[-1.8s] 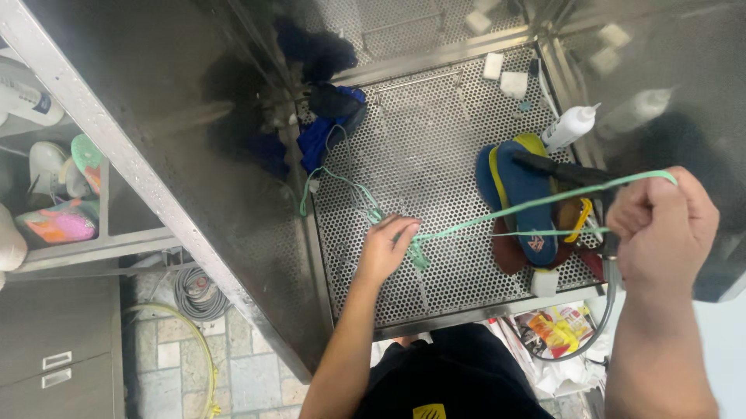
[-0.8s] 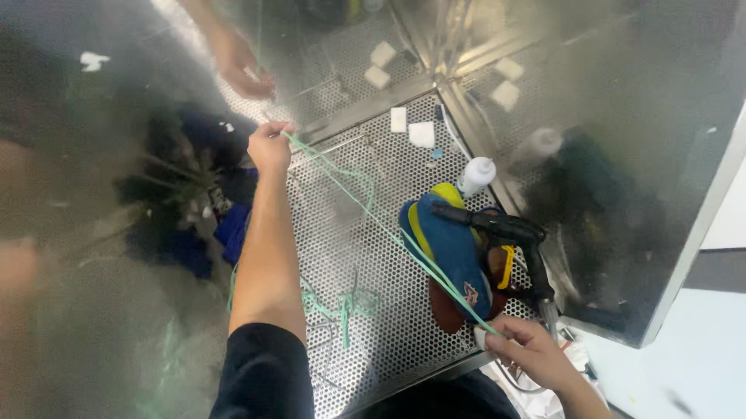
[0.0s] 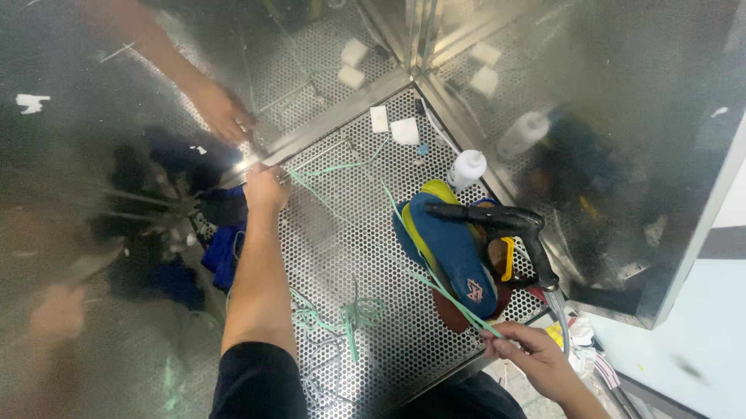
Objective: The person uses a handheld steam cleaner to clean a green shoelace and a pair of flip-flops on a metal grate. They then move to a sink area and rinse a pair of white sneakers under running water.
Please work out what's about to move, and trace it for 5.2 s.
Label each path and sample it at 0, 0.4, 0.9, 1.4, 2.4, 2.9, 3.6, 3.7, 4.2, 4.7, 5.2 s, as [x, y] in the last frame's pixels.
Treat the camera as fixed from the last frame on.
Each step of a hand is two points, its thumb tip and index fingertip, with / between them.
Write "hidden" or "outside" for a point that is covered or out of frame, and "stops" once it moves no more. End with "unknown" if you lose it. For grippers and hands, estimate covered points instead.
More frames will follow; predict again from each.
green shoelace: [402, 250] [399, 260] [370, 254] [396, 232] [282, 325] [295, 322] [301, 338] [312, 337] [308, 342] [294, 368] [299, 358]
left hand: [286, 181]/[283, 176] [269, 185]/[273, 173] [297, 205]/[296, 198] [326, 212]/[314, 216] outside outside outside outside outside outside outside
right hand: [498, 343]/[484, 334] [495, 337]/[479, 326] [449, 351]/[433, 322] [483, 357]/[479, 303] [355, 395]/[336, 373] [345, 404]/[334, 401] [327, 350]/[320, 359] [335, 339]/[328, 347] outside outside outside

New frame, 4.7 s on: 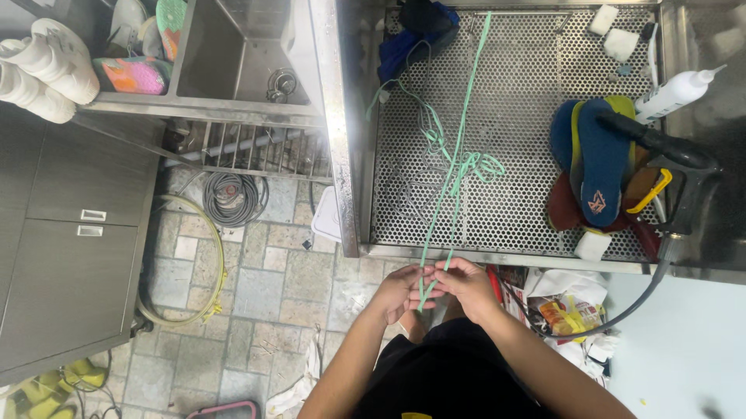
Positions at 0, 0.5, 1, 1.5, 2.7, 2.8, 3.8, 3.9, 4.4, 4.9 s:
green shoelace: [455, 163] [455, 163] [456, 158] [517, 168] [510, 155] [491, 158] [513, 178] [525, 185] [549, 201] [550, 195]
black steam cleaner gun: [674, 149] [674, 149] [674, 149] [674, 149] [674, 149] [674, 149] outside outside outside outside
left hand: [419, 270]/[432, 273] [421, 283]/[433, 288] [424, 295]/[433, 300] [442, 306]/[451, 309] [453, 316]/[452, 321] [449, 320]/[449, 324] [489, 347]/[486, 341] [504, 347]/[500, 343] [531, 334]/[530, 331] [527, 334]/[532, 333]
right hand: [440, 273]/[438, 266] [447, 252]/[448, 247] [442, 246]/[439, 243] [528, 134]/[519, 134] [600, 143]/[629, 122] [616, 163]/[660, 146] outside outside outside outside

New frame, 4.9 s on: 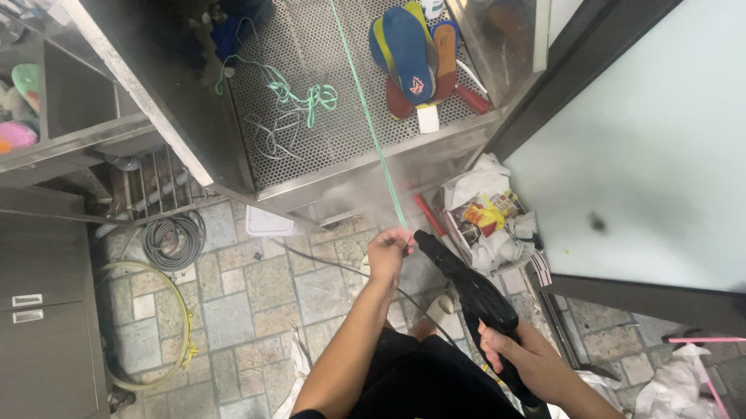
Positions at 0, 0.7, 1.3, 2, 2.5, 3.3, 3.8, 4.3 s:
black steam cleaner gun: [480, 296] [476, 291] [467, 270] [460, 246] [428, 185] [418, 187] [416, 190] [430, 226]
left hand: [406, 235]/[408, 233] [407, 237]/[409, 235] [409, 244]/[412, 240] [411, 255]/[415, 251] [410, 245]/[416, 244] [399, 189]/[402, 191] [381, 195]/[383, 198] [384, 216]/[383, 217]
right hand: [488, 335]/[480, 337] [480, 326]/[479, 335] [472, 301]/[472, 319] [467, 281]/[462, 290] [416, 224]/[420, 211] [409, 225]/[416, 213] [404, 229]/[411, 217] [426, 259]/[431, 273]

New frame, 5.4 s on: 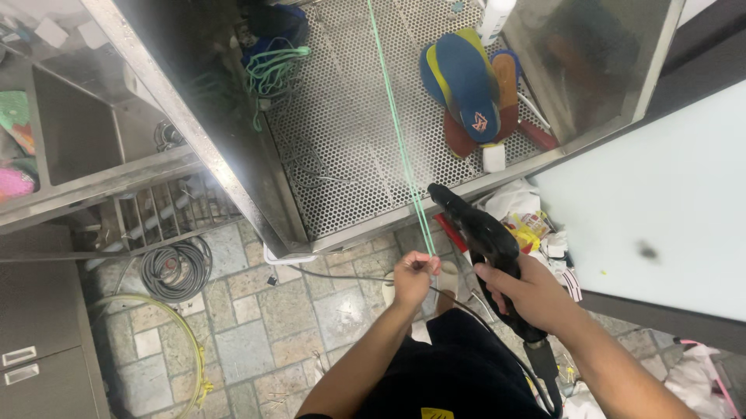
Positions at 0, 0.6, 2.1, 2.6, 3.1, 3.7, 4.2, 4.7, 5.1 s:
green shoelace: [397, 130] [395, 133] [399, 143] [401, 146] [413, 150] [416, 130] [399, 119] [385, 106] [388, 102]
black steam cleaner gun: [486, 236] [477, 228] [467, 213] [474, 203] [454, 203] [460, 194] [461, 196] [493, 189] [474, 172]
left hand: [436, 259]/[434, 260] [435, 263]/[434, 265] [437, 271]/[436, 273] [438, 272]/[436, 273] [459, 269]/[459, 268] [434, 186]/[437, 190] [411, 189]/[412, 189] [408, 197]/[408, 199] [414, 197]/[414, 199]
right hand: [479, 269]/[495, 295] [471, 260]/[488, 280] [464, 246]/[480, 266] [466, 249]/[468, 245] [448, 244]/[452, 234] [454, 233]/[459, 224] [457, 234]/[462, 222] [490, 217]/[504, 233] [467, 197]/[490, 220]

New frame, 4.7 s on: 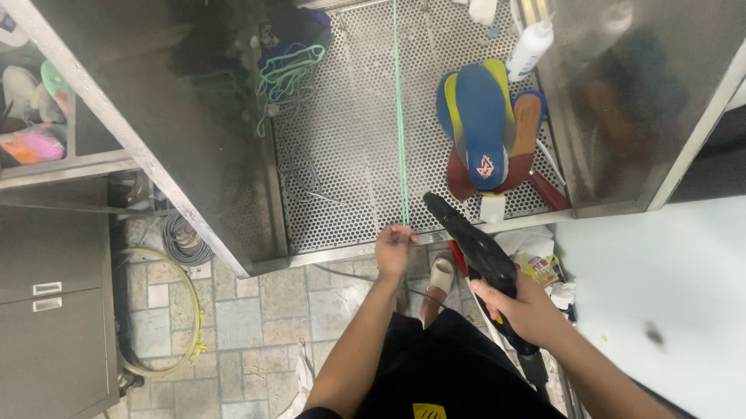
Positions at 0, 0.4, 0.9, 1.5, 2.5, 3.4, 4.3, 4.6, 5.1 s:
green shoelace: [401, 130] [405, 127] [398, 124] [400, 121] [401, 122] [391, 115] [393, 110] [392, 111] [380, 113]
black steam cleaner gun: [485, 254] [468, 234] [447, 198] [449, 187] [446, 148] [459, 121] [483, 152] [477, 150] [467, 147]
left hand: [408, 226]/[408, 229] [414, 228]/[414, 230] [415, 229]/[414, 230] [415, 230]/[414, 232] [415, 234]/[414, 235] [392, 221]/[388, 219] [388, 160]/[381, 159] [393, 161]/[386, 161] [379, 151]/[377, 153]
right hand: [475, 284]/[487, 301] [454, 260]/[474, 287] [431, 221]/[447, 246] [434, 209]/[452, 233] [430, 172]/[446, 191] [447, 149]/[451, 162] [474, 177]/[476, 187] [470, 176]/[474, 184] [459, 170]/[461, 179]

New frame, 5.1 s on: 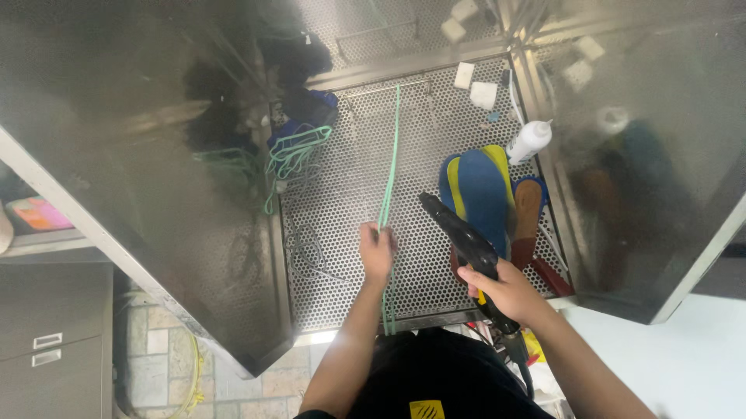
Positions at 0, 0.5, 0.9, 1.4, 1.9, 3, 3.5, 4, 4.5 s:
black steam cleaner gun: [472, 247] [465, 255] [459, 255] [453, 226] [451, 227] [447, 208] [439, 175] [431, 137] [443, 130]
left hand: [385, 228]/[384, 230] [386, 238]/[386, 241] [388, 240]/[389, 242] [393, 242]/[393, 244] [394, 243]/[394, 245] [394, 241]/[398, 240] [398, 243]/[402, 241] [403, 249]/[405, 248] [402, 247]/[405, 247]
right hand: [463, 272]/[466, 277] [456, 281]/[464, 296] [450, 281]/[466, 301] [442, 252]/[452, 269] [440, 253]/[456, 270] [435, 233]/[446, 246] [427, 200]/[437, 212] [417, 160]/[427, 174] [429, 152]/[438, 165]

